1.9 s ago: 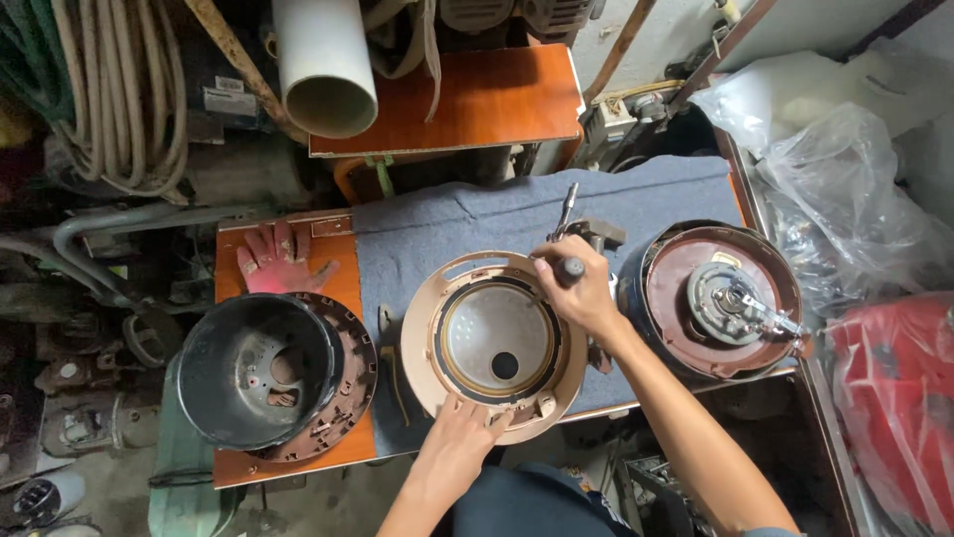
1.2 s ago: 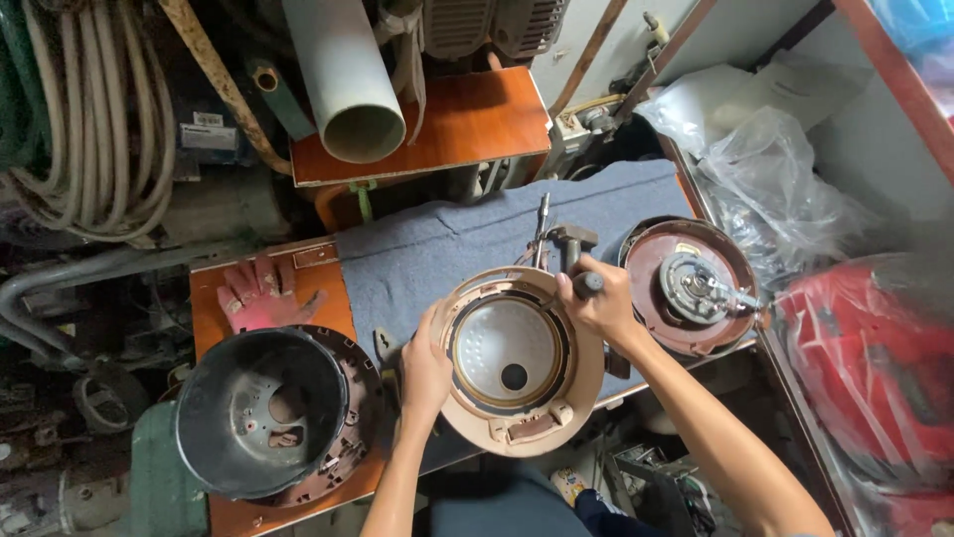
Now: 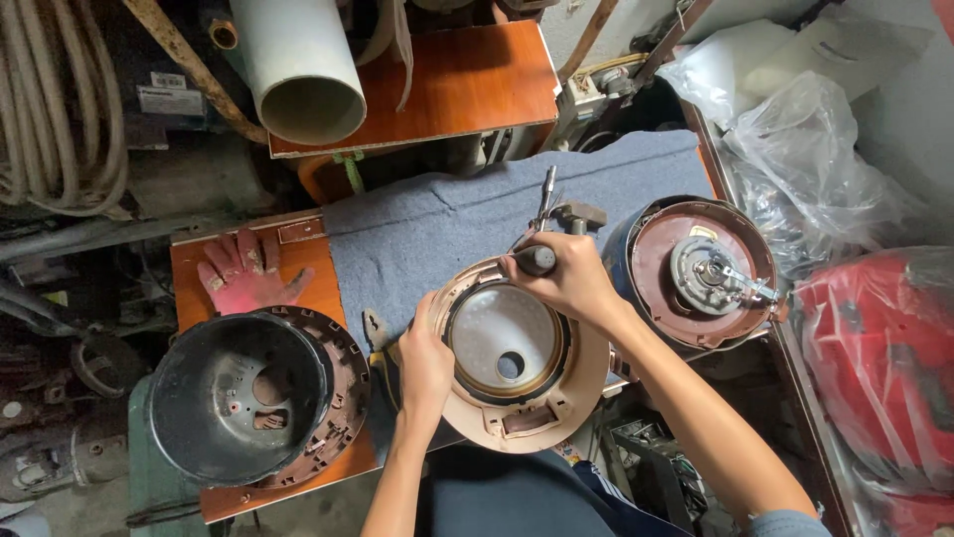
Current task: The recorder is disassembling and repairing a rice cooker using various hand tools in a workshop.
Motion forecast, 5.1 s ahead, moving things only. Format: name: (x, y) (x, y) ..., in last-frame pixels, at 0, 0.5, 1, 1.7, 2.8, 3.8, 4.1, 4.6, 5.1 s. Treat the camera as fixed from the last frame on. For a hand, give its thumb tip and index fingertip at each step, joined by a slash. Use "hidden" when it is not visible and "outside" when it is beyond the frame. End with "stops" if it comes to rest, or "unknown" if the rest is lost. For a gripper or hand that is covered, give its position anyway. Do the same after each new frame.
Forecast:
dark-handled screwdriver: (532, 263) (535, 258) (534, 257) (529, 258) (491, 255) (493, 256) (483, 261) (481, 263) (473, 267)
left hand: (430, 333)/(432, 291) (429, 332)/(430, 293) (428, 332)/(427, 293) (429, 333)/(427, 293) (492, 267)/(503, 226) (521, 256)/(493, 229) (488, 257)/(466, 249) (488, 261)/(454, 240) (498, 281)/(476, 230)
right hand: (505, 263)/(515, 254) (506, 260)/(519, 255) (503, 260)/(518, 256) (497, 259)/(513, 249) (501, 264)/(493, 245) stops

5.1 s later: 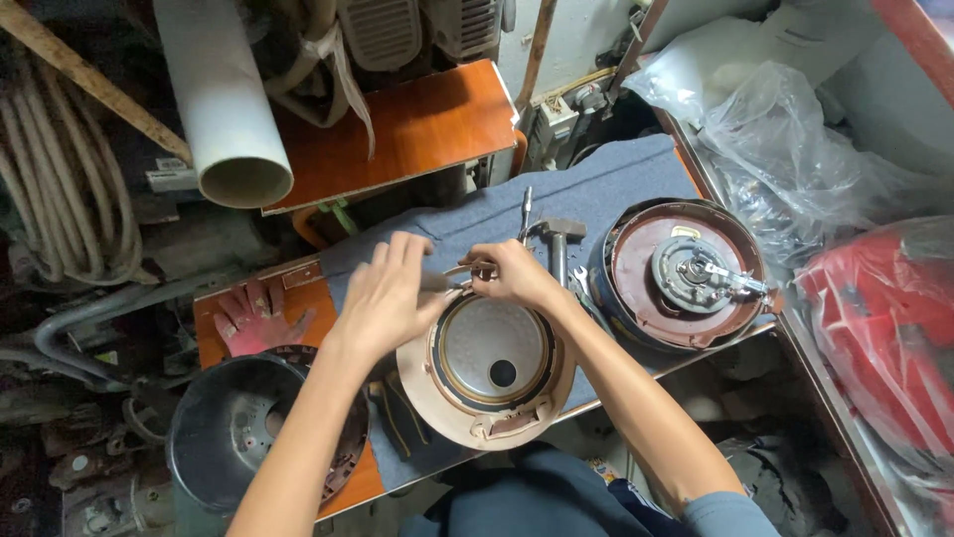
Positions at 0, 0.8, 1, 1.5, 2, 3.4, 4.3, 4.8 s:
dark-handled screwdriver: (438, 282) (430, 290) (438, 284) (447, 270) (459, 280) (460, 283) (454, 279) (462, 282)
left hand: (452, 292)/(425, 249) (442, 296)/(416, 254) (437, 283)/(421, 277) (446, 282)/(439, 246) (457, 286)/(460, 262) (462, 286)/(469, 231) (467, 290)/(446, 269) (460, 287)/(465, 239)
right hand: (475, 282)/(466, 263) (475, 283)/(468, 264) (474, 287)/(465, 262) (454, 294)/(444, 261) (447, 292)/(453, 263) (459, 296)/(454, 268) stops

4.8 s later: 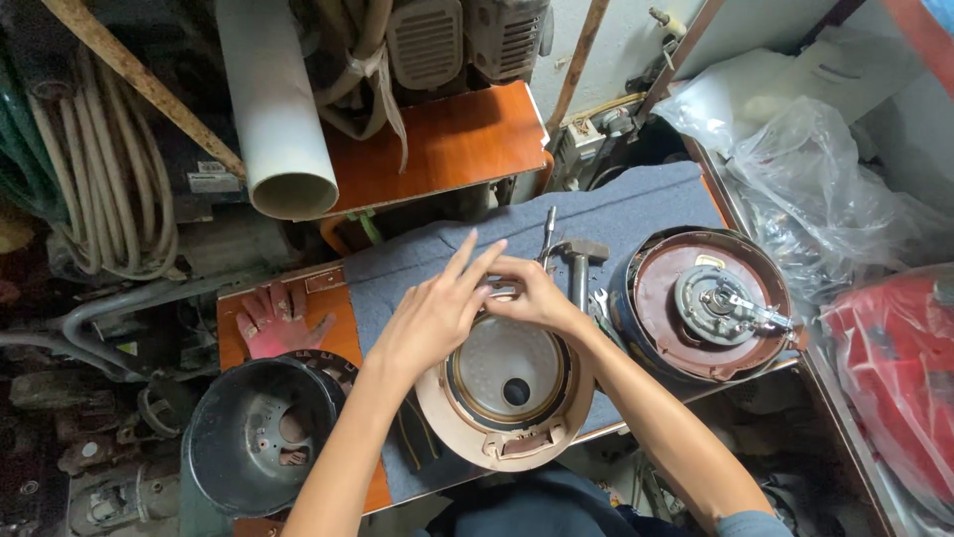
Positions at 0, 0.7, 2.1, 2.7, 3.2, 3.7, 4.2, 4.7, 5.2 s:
dark-handled screwdriver: (489, 286) (486, 291) (481, 289) (482, 286) (508, 263) (518, 259) (537, 262) (572, 275) (630, 326)
small metal screw: hidden hidden hidden hidden hidden hidden hidden (492, 326) (535, 311)
left hand: (489, 292)/(497, 243) (487, 310)/(495, 265) (490, 318)/(494, 257) (483, 302)/(485, 270) (488, 347)/(487, 349) (487, 307)/(483, 304) (488, 307)/(484, 308) (483, 324)/(490, 319) (535, 304)/(538, 293)
right hand: (484, 301)/(476, 271) (481, 306)/(478, 278) (481, 312)/(482, 276) (476, 313)/(476, 276) (498, 281)/(499, 265) (508, 265)/(512, 258) (526, 267)/(529, 268) (565, 274)/(558, 269) (643, 318)/(622, 313)

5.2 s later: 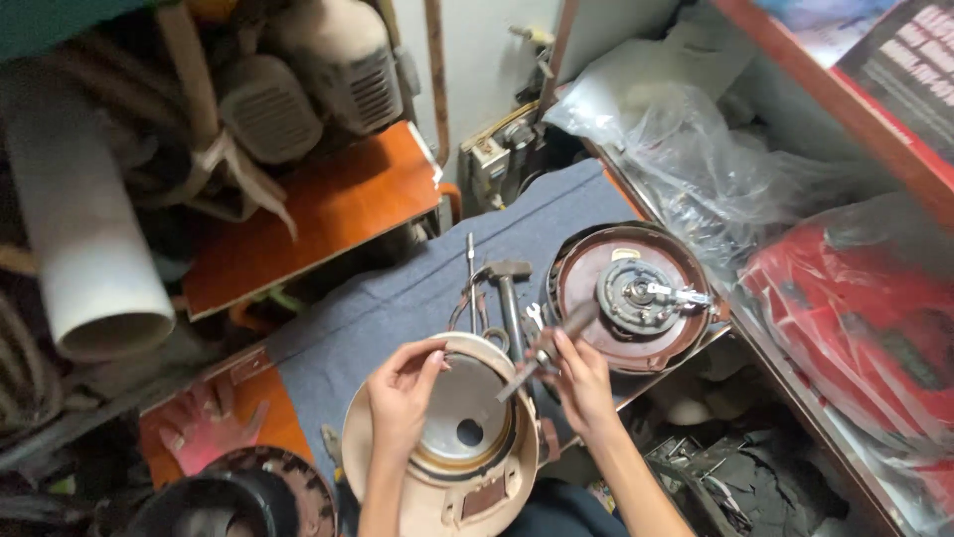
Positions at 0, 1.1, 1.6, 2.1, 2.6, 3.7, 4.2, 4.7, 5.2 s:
beige rice cooker lid: (441, 439) (441, 439) (441, 439) (441, 439) (413, 436) (427, 421) stops
dark-handled screwdriver: (552, 346) (619, 360) (522, 368) (476, 343) (428, 356) (337, 351) (337, 350) (337, 349) (349, 343)
left hand: (443, 352)/(446, 339) (512, 281)/(522, 277) (522, 247)/(522, 242) (408, 335)/(427, 329) (369, 381)/(350, 359) (346, 355)/(326, 344) (348, 353)/(326, 342) (347, 352)/(326, 340) (352, 342)/(323, 324)
right hand: (561, 336)/(543, 334) (632, 350)/(608, 344) (506, 379)/(506, 363) (463, 356)/(465, 336) (432, 377)/(420, 341) (390, 337)/(370, 331) (384, 341)/(370, 334) (379, 340)/(367, 332) (373, 352)/(367, 327)

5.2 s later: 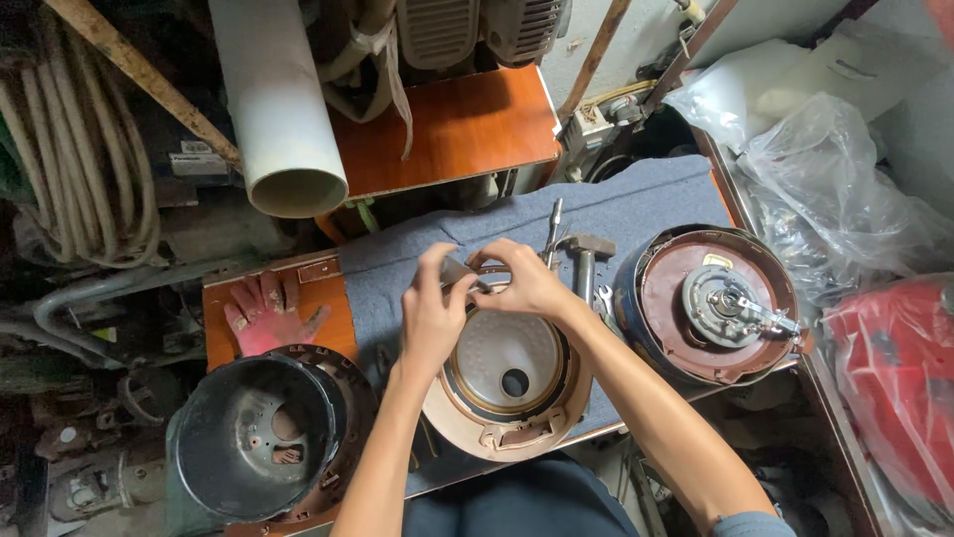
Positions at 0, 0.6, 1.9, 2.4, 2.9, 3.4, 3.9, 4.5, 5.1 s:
dark-handled screwdriver: (459, 276) (477, 264) (496, 259) (492, 268) (503, 270) (486, 268) (490, 264) (488, 271) (496, 266)
left hand: (469, 275)/(447, 250) (479, 250)/(463, 246) (510, 275)/(494, 244) (486, 259)/(479, 240) (511, 267)/(492, 228) (489, 281)/(494, 223) (502, 280)/(497, 249) (500, 273)/(484, 247) (506, 284)/(502, 245)

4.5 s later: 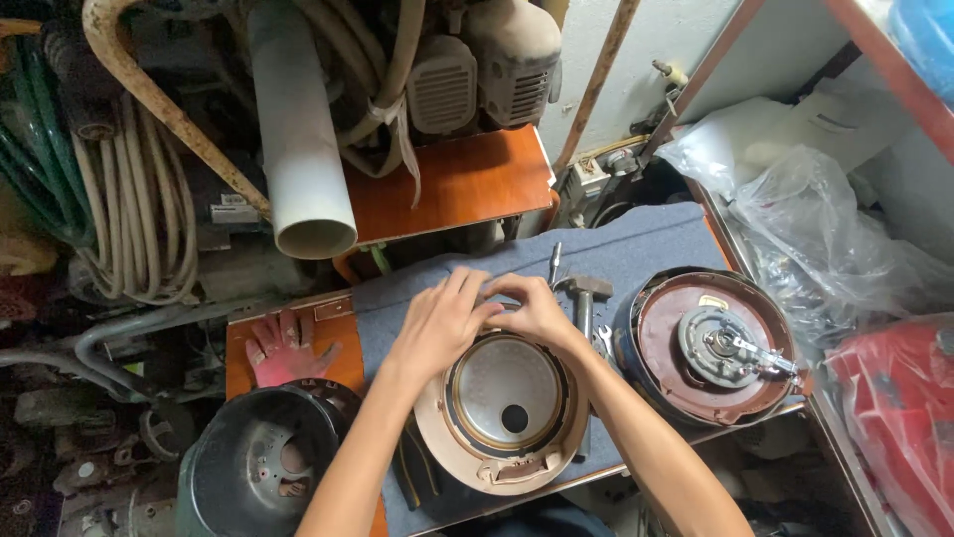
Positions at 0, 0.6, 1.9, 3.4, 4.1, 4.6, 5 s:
dark-handled screwdriver: (490, 303) (498, 298) (491, 304) (499, 304) (498, 285) (530, 269) (524, 279)
left hand: (499, 304)/(486, 281) (506, 315)/(502, 279) (504, 309)/(494, 273) (505, 312)/(507, 281) (497, 297)/(480, 273) (493, 336)/(489, 332) (499, 325)/(494, 329)
right hand: (487, 323)/(487, 299) (486, 321)/(490, 287) (492, 325)/(492, 294) (492, 324)/(490, 293) (499, 307)/(496, 289) (520, 277)/(519, 277) (512, 281)/(515, 282)

